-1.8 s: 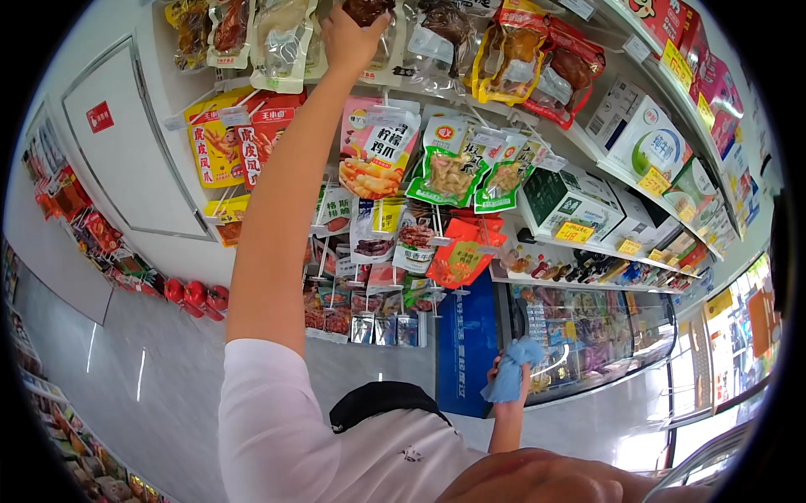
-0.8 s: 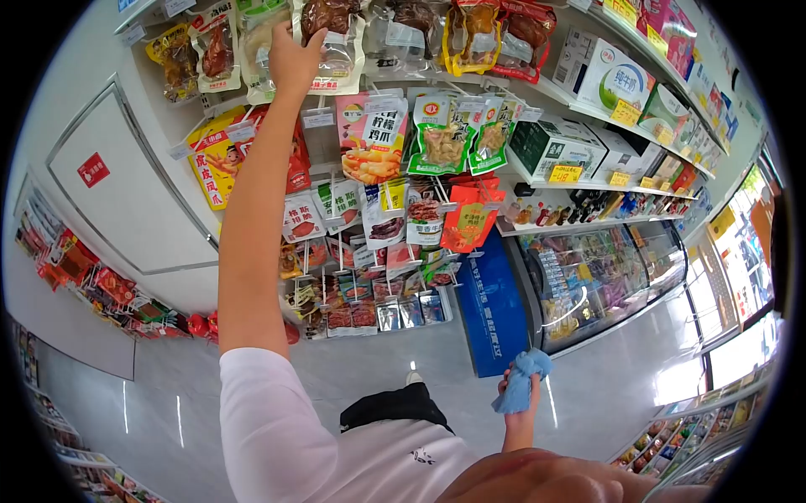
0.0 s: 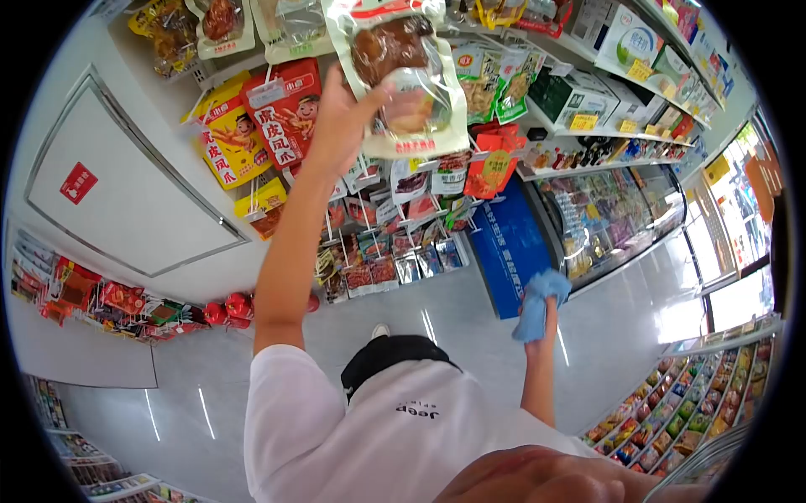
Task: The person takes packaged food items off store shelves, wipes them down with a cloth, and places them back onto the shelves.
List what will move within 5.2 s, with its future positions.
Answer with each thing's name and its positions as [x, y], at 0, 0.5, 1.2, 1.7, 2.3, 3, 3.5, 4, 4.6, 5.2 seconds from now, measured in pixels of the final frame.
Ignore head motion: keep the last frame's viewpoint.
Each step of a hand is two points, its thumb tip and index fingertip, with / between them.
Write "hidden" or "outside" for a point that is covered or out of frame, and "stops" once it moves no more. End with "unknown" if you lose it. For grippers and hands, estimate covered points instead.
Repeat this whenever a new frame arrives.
blue cleaning cloth: [539, 303] [438, 197] [453, 183] [428, 200] [444, 187] [406, 215] [403, 254] [434, 258] [447, 218] [451, 237]
red-label pouch of brown braised meat: [398, 69] [394, 149] [401, 165] [410, 206] [422, 228] [423, 202] [407, 174] [401, 168] [418, 187] [390, 167]
left hand: [389, 86]/[368, 59] [393, 193]/[384, 152] [393, 207]/[400, 174] [395, 237]/[403, 212] [405, 255]/[418, 227] [402, 247]/[417, 219] [395, 197]/[405, 178] [385, 183]/[401, 164] [405, 235]/[407, 208] [378, 188]/[388, 164]
right hand: [551, 293]/[538, 283] [428, 202]/[444, 181] [451, 184]/[458, 164] [436, 206]/[441, 174] [448, 194]/[457, 168] [410, 227]/[410, 198] [403, 261]/[403, 245] [437, 261]/[445, 240] [447, 224]/[458, 201] [442, 241]/[460, 228]

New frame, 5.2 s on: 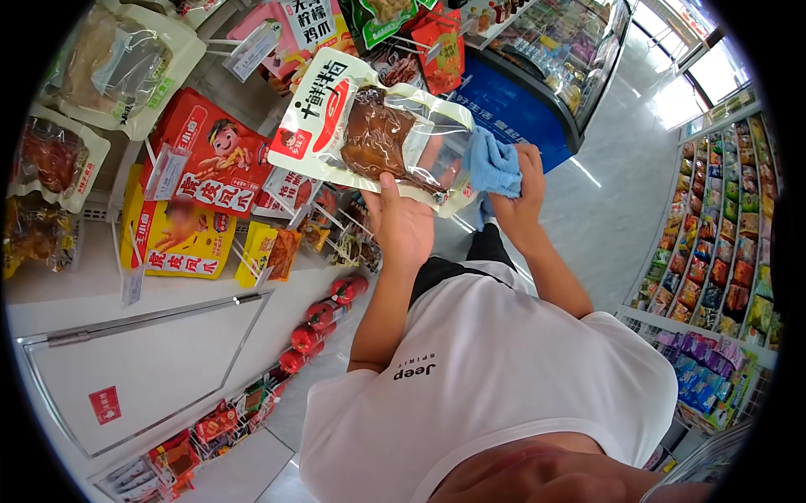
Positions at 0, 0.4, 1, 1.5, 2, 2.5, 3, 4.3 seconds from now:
blue cleaning cloth: [492, 165] [468, 209] [499, 192] [504, 183] [477, 200] [501, 251] [507, 196] [474, 193]
red-label pouch of brown braised meat: [378, 136] [383, 136] [381, 145] [412, 152] [425, 152] [482, 186] [438, 193] [435, 195]
left hand: [387, 173]/[369, 133] [381, 174]/[383, 134] [381, 189]/[367, 144] [428, 201]/[411, 169] [443, 213]/[428, 178] [462, 215]/[452, 174] [425, 209]/[421, 186] [412, 203]/[428, 189]
right hand: [485, 175]/[497, 150] [463, 213]/[466, 192] [498, 195]/[503, 167] [502, 184]/[507, 160] [469, 205]/[475, 180] [503, 190]/[479, 184] [484, 183]/[471, 177] [478, 199]/[479, 172]

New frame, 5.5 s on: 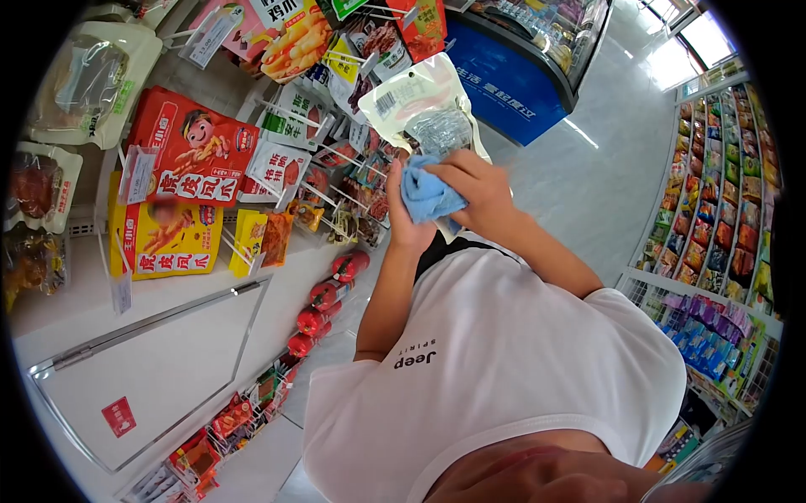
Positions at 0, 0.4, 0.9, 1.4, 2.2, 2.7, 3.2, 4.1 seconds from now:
blue cleaning cloth: [428, 190] [456, 142] [434, 181] [436, 210] [484, 155] [474, 151] [484, 102] [441, 176]
red-label pouch of brown braised meat: [428, 133] [417, 142] [396, 124] [371, 127] [379, 136] [399, 143] [441, 161] [421, 133]
left hand: [390, 165]/[424, 151] [398, 162]/[406, 129] [374, 163]/[399, 137] [342, 164]/[350, 123] [367, 175]/[367, 133] [392, 183]/[395, 145] [417, 189]/[428, 163] [406, 175]/[407, 149]
right hand: [442, 194]/[428, 166] [468, 154]/[462, 120] [447, 189]/[437, 159] [449, 214]/[436, 191] [488, 162]/[489, 135] [476, 158]/[480, 129] [492, 112]/[494, 77] [454, 182]/[444, 155]

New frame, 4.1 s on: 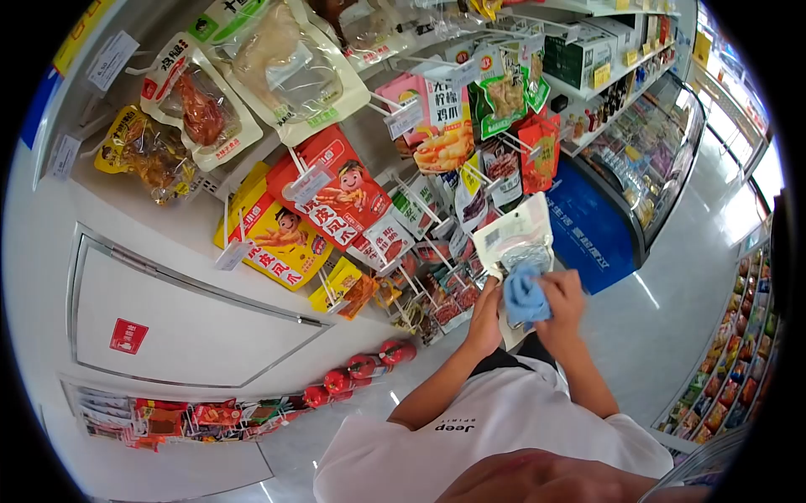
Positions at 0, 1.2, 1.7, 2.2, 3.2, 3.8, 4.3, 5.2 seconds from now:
blue cleaning cloth: [525, 294] [544, 319] [565, 305] [569, 305] [564, 303] [552, 297] [550, 304] [547, 307]
red-label pouch of brown braised meat: [519, 258] [455, 194] [317, 21] outside [275, 27] stops
green-label pouch of pale chicken: [285, 63] [285, 63] [285, 63] [285, 63] [285, 63] [288, 56] [292, 60] [329, 42]
left hand: [497, 287]/[504, 267] [473, 213]/[414, 170] outside outside [375, 36]/[334, 16] [273, 94]/[214, 95] [262, 97]/[244, 97] [277, 94]/[266, 93]
right hand: [533, 302]/[533, 279] [540, 313]/[528, 295] [564, 292]/[565, 276] [569, 295]/[569, 280] [564, 291]/[561, 279] [549, 287]/[546, 274] [547, 295]/[546, 279] [543, 295]/[539, 285]

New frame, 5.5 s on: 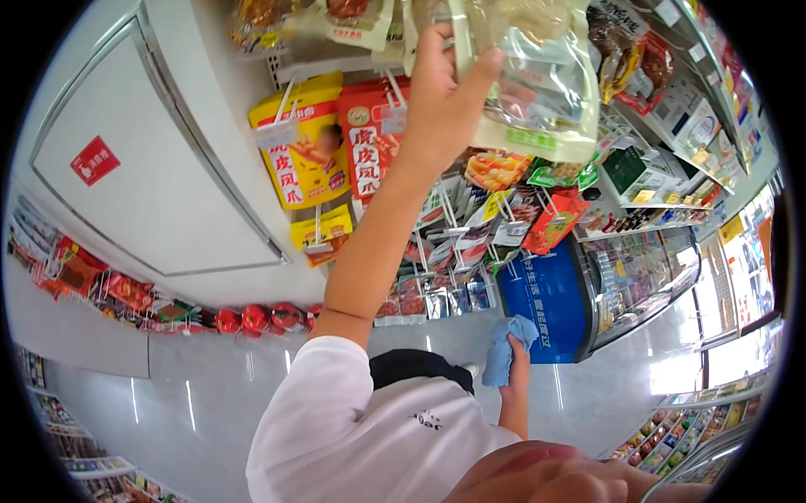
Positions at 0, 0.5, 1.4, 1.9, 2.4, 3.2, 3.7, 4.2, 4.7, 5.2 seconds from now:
blue cleaning cloth: [506, 347] [539, 333] [517, 314] [545, 307] [518, 300] [491, 316] [464, 349] [482, 325] [470, 341] [529, 308]
green-label pouch of pale chicken: [526, 57] [497, 272] [491, 293] [502, 303] [506, 319] [508, 301] [496, 276] [491, 277] [495, 270] [501, 289]
left hand: [504, 53]/[480, 32] [465, 303]/[469, 271] [471, 314]/[471, 292] [476, 325]/[479, 305] [481, 332]/[489, 316] [466, 305]/[483, 302] [471, 295]/[481, 277] [469, 309]/[471, 282] [470, 298]/[472, 272] [474, 314]/[482, 287]
right hand: [511, 337]/[512, 325] [534, 331]/[530, 323] [506, 326]/[518, 315] [538, 309]/[550, 297] [523, 306]/[535, 289] [489, 327]/[500, 307] [469, 356]/[469, 342] [484, 336]/[490, 314] [471, 351]/[474, 334] [527, 315]/[541, 307]

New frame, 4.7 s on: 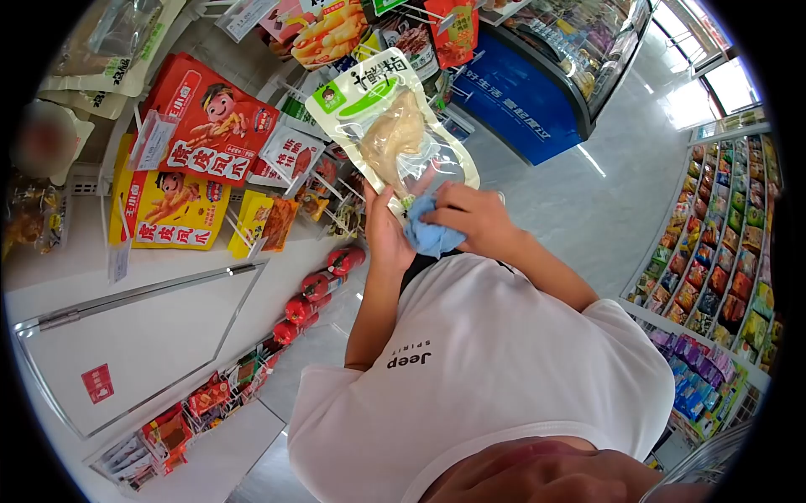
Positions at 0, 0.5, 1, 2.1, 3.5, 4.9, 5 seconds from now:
blue cleaning cloth: [432, 226] [472, 144] [474, 187] [507, 146] [435, 189] [466, 115] [438, 154]
green-label pouch of pale chicken: [394, 138] [418, 152] [446, 121] [398, 168] [398, 152] [463, 179] [456, 186]
left hand: [392, 189]/[378, 155] [410, 200]/[399, 163] [441, 201]/[427, 163] [396, 197]/[397, 170] [377, 191]/[411, 166] [442, 214]/[456, 189] [440, 211]/[456, 188]
right hand: [443, 234]/[429, 218] [476, 152]/[484, 133] [466, 185]/[460, 155] [501, 154]/[509, 124] [438, 206]/[440, 180] [483, 131]/[481, 103] [458, 163]/[447, 129]

